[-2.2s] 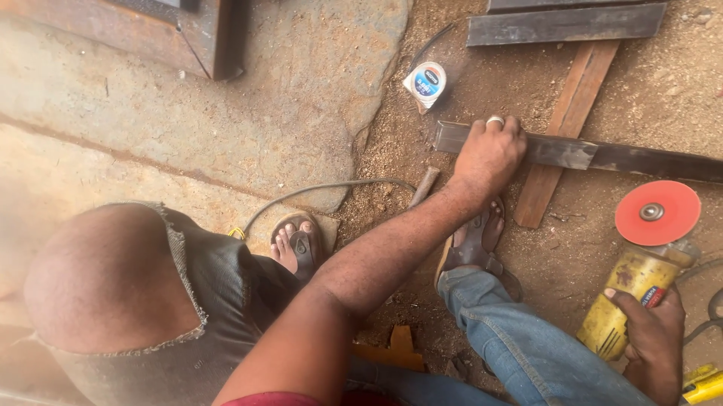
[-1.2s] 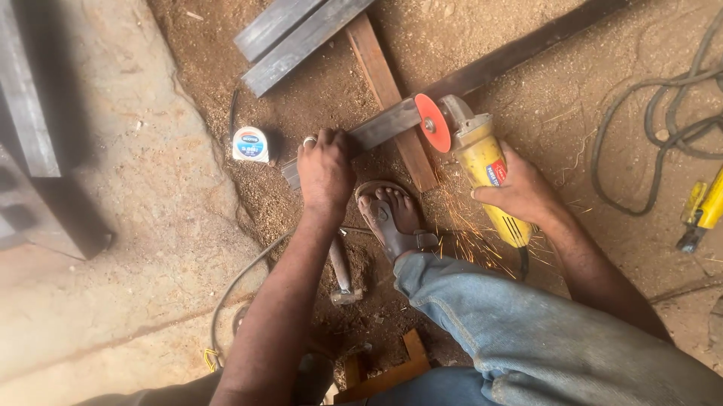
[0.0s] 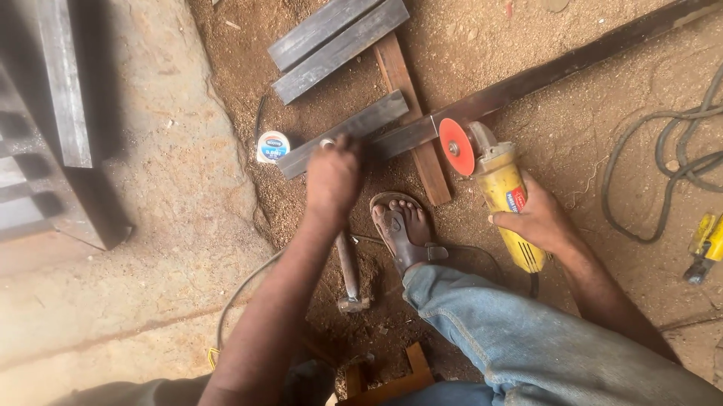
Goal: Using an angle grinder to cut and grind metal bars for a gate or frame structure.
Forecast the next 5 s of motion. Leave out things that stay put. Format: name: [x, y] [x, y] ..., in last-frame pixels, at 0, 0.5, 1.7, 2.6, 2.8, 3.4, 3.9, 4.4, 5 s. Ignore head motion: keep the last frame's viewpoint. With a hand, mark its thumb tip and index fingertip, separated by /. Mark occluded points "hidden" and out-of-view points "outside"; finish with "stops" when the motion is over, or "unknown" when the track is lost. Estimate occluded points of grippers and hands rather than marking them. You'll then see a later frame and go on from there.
yellow angle grinder with red disc: [500, 192] [492, 188] [488, 181] [485, 173] [485, 172] [486, 168] [487, 158] [498, 180] [497, 189]
long dark metal bar: [525, 82] [519, 85] [518, 89] [517, 91] [513, 90] [511, 92] [513, 91] [511, 93] [518, 92]
left hand: [356, 161]/[352, 142] [358, 173]/[356, 161] [360, 174]/[358, 166] [362, 184]/[357, 163] [360, 186]/[357, 162] [363, 189]/[361, 163] stops
right hand: [493, 218]/[504, 180] [484, 216]/[497, 176] [478, 205]/[496, 165] [475, 199]/[492, 164] [475, 197]/[491, 161] [480, 193]/[492, 161] [481, 183]/[493, 156] [490, 204]/[499, 175] [488, 211]/[506, 178]

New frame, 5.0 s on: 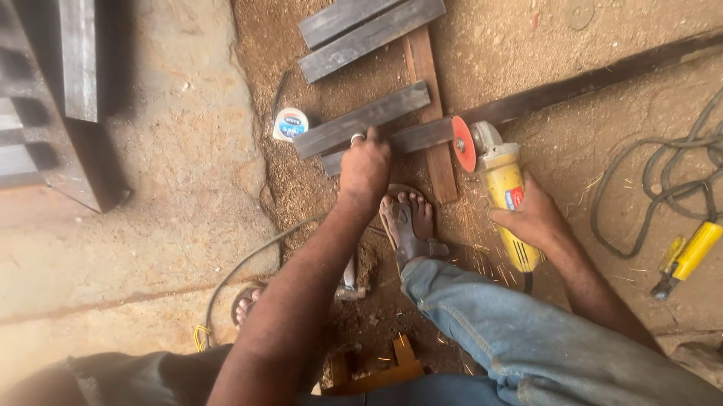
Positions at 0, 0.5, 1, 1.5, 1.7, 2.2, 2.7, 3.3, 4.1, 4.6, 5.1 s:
yellow angle grinder with red disc: [503, 189] [515, 193] [533, 195] [502, 198] [499, 196] [497, 187] [496, 182] [534, 183] [547, 199] [628, 229] [610, 229]
long dark metal bar: [531, 99] [533, 99] [540, 91] [533, 94] [530, 94] [527, 96] [529, 95] [591, 69] [591, 69] [613, 70] [638, 66]
short grey metal tube: [361, 120] [361, 120] [361, 120] [361, 120] [361, 120] [361, 120] [361, 120] [361, 120] [355, 117] [509, 110] [510, 108]
short grey metal tube: hidden hidden hidden hidden hidden hidden hidden [382, 119] [362, 11] stops
left hand: [370, 180]/[373, 146] [374, 170]/[378, 130] [376, 166]/[362, 159] [362, 172]/[369, 135] [367, 178]/[368, 134] [363, 181]/[367, 137] [367, 179]/[368, 135] [358, 139]/[360, 106] [331, 132]/[330, 123] [487, 127]/[489, 103] [470, 119]/[468, 109]
right hand: [493, 211]/[511, 180] [504, 215]/[512, 187] [521, 221]/[530, 186] [493, 219]/[504, 187] [491, 218]/[503, 186] [486, 211]/[500, 178] [486, 205]/[500, 171] [520, 205]/[529, 179] [531, 221]/[538, 200] [605, 244]/[618, 228] [591, 242]/[603, 224]

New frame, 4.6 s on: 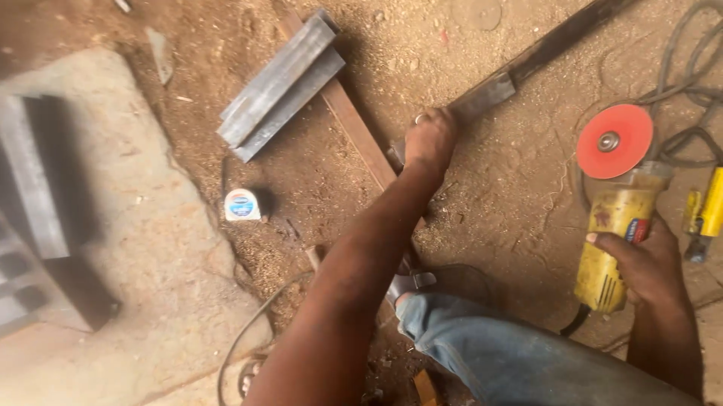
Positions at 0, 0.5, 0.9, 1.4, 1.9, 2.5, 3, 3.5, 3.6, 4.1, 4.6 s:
yellow angle grinder with red disc: [618, 212] [599, 216] [565, 214] [532, 192] [529, 190] [522, 189] [509, 189] [473, 209] [465, 210] [448, 200] [432, 180]
long dark metal bar: [531, 61] [537, 64] [464, 109] [352, 162] [347, 168] [351, 169] [343, 169] [398, 132] [415, 124] [427, 115] [438, 113]
short grey metal tube: [455, 116] [446, 120] [348, 182] [328, 180] [327, 179] [326, 183] [318, 183] [320, 191] [321, 191] [325, 185] [328, 193]
left hand: [437, 140]/[432, 115] [407, 145]/[405, 133] [318, 204]/[317, 183] [323, 199]/[311, 180] [321, 195]/[311, 180] [325, 206]/[308, 180] [317, 192]/[307, 184] [320, 212]/[308, 181] [314, 209]/[308, 177] [309, 203]/[306, 179] [311, 211]/[310, 184]
right hand: [596, 235]/[608, 212] [580, 236]/[591, 211] [551, 239]/[558, 214] [525, 217]/[537, 201] [523, 219]/[534, 199] [514, 217]/[525, 193] [505, 215]/[514, 192] [470, 233]/[476, 202] [460, 236]/[462, 200] [447, 232]/[453, 190] [429, 210]/[440, 165]

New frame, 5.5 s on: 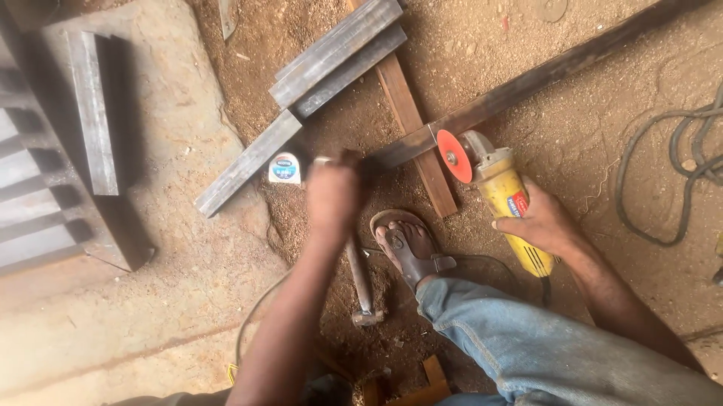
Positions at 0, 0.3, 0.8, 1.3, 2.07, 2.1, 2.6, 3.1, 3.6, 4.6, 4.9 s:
yellow angle grinder with red disc: [503, 201] [499, 199] [495, 192] [494, 189] [490, 188] [490, 188] [491, 184] [491, 182] [489, 183] [490, 177] [489, 175]
left hand: [354, 176]/[348, 160] [362, 177]/[360, 156] [361, 183]/[359, 154] [365, 180]/[361, 152] stops
right hand: [496, 225]/[503, 187] [494, 220]/[502, 180] [490, 216]/[502, 177] [488, 213]/[501, 175] [484, 212]/[500, 173] [484, 212]/[500, 174] [483, 210]/[497, 175] [483, 208]/[498, 170] [480, 207]/[495, 169] stops

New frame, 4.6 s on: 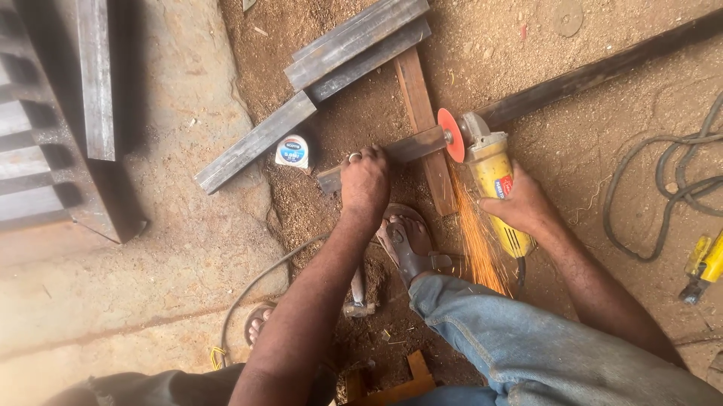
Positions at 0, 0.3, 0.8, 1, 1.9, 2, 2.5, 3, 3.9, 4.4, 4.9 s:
yellow angle grinder with red disc: [493, 180] [492, 179] [493, 180] [492, 179] [492, 176] [492, 180] [497, 186] [537, 204] [538, 213] [541, 210] [570, 219]
long dark metal bar: [520, 101] [519, 103] [520, 105] [520, 104] [522, 101] [523, 101] [526, 100] [587, 87] stops
short grey metal tube: [255, 143] [255, 143] [255, 143] [255, 143] [255, 143] [255, 143] [255, 143] [255, 143] [258, 143] [216, 166] [441, 130]
short grey metal tube: hidden hidden hidden hidden hidden hidden hidden [384, 153] [367, 62] stops
left hand: [373, 174]/[371, 143] [373, 178]/[373, 145] [373, 184]/[373, 144] [372, 179]/[373, 144] [372, 180]/[370, 144] [371, 180]/[371, 144] [372, 179]/[372, 142] [369, 163]/[367, 130] [286, 156]/[249, 119] [238, 165]/[228, 162] [439, 142]/[450, 102]
right hand: [483, 205]/[499, 174] [482, 204]/[501, 171] [482, 205]/[501, 172] [482, 203]/[501, 170] [483, 204]/[508, 164] [484, 205]/[504, 172] [486, 210]/[503, 178] [522, 226]/[528, 194] [528, 233]/[533, 211] [530, 232]/[534, 212] [555, 236]/[562, 215]

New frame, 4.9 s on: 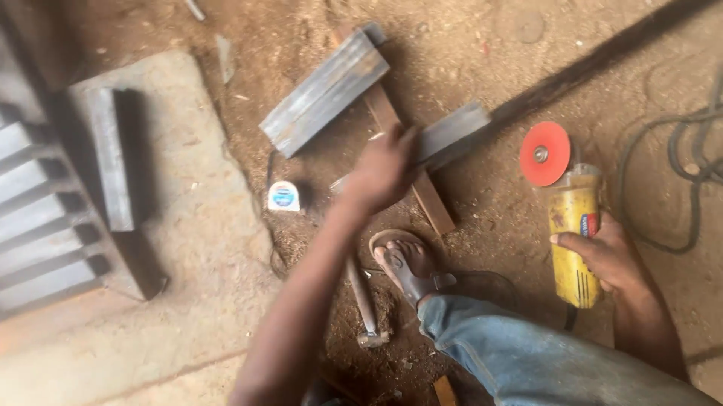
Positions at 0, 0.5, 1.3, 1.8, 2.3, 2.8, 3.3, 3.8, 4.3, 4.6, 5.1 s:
yellow angle grinder with red disc: [571, 217] [601, 222] [564, 221] [557, 196] [560, 190] [548, 195] [498, 205] [486, 198] [480, 177] [510, 213] [511, 212]
long dark metal bar: [559, 82] [569, 88] [492, 121] [416, 149] [409, 158] [410, 162] [479, 122] [477, 125] [484, 129] [484, 129] [496, 122]
short grey metal tube: [412, 152] [478, 139] [349, 196] [354, 185] [357, 184] [360, 185] [369, 185] [372, 184] [367, 190] [262, 207] [252, 200]
left hand: [414, 163]/[418, 124] [472, 146]/[468, 125] [335, 203]/[335, 184] [354, 197]/[347, 178] [354, 199]/[348, 174] [357, 196]/[349, 174] [356, 202]/[358, 182] [356, 204]/[353, 180] [347, 205]/[350, 189] [259, 204]/[262, 205] [361, 203]/[362, 194]
right hand: [557, 237]/[563, 214] [588, 241]/[593, 221] [554, 245]/[558, 221] [550, 220]/[555, 206] [551, 214]/[558, 198] [541, 219]/[550, 201] [498, 233]/[500, 207] [482, 225]/[488, 190] [479, 200]/[478, 176] [507, 237]/[503, 205] [506, 236]/[510, 205]

